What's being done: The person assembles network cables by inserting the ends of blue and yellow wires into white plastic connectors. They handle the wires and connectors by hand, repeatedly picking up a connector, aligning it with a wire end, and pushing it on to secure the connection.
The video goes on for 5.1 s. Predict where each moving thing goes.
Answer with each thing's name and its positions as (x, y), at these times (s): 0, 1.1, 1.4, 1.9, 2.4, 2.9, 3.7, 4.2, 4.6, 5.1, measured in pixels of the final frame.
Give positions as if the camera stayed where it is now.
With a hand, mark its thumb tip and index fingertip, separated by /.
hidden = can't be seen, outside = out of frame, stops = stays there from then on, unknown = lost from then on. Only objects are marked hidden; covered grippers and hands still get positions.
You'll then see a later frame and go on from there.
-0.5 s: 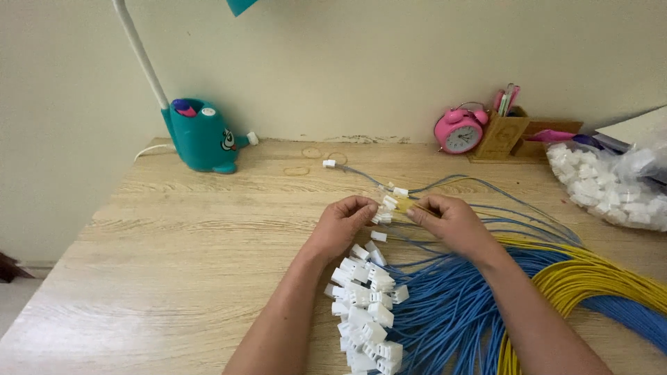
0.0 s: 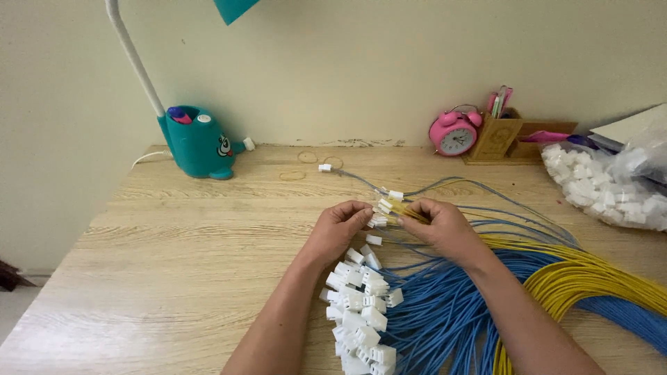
bunch of yellow wires: (404, 210) (406, 201) (407, 202) (412, 203) (409, 198) (408, 199) (407, 205) stops
right hand: (402, 221)/(405, 222) (406, 212)/(409, 221) (410, 214)/(414, 223) (404, 211)/(408, 216) (410, 208)/(411, 220) (403, 213)/(404, 221) stops

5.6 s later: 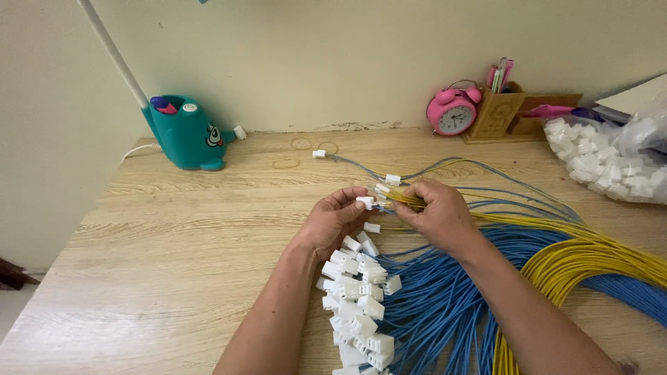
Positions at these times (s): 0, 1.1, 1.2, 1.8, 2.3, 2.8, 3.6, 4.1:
left hand: (366, 206)/(366, 192) (378, 208)/(376, 193) (376, 205)/(376, 192) (381, 205)/(382, 189) (383, 205)/(382, 191) (382, 206)/(381, 193) (378, 204)/(377, 190) (377, 206)/(375, 192)
right hand: (395, 203)/(402, 203) (389, 202)/(389, 205) stops

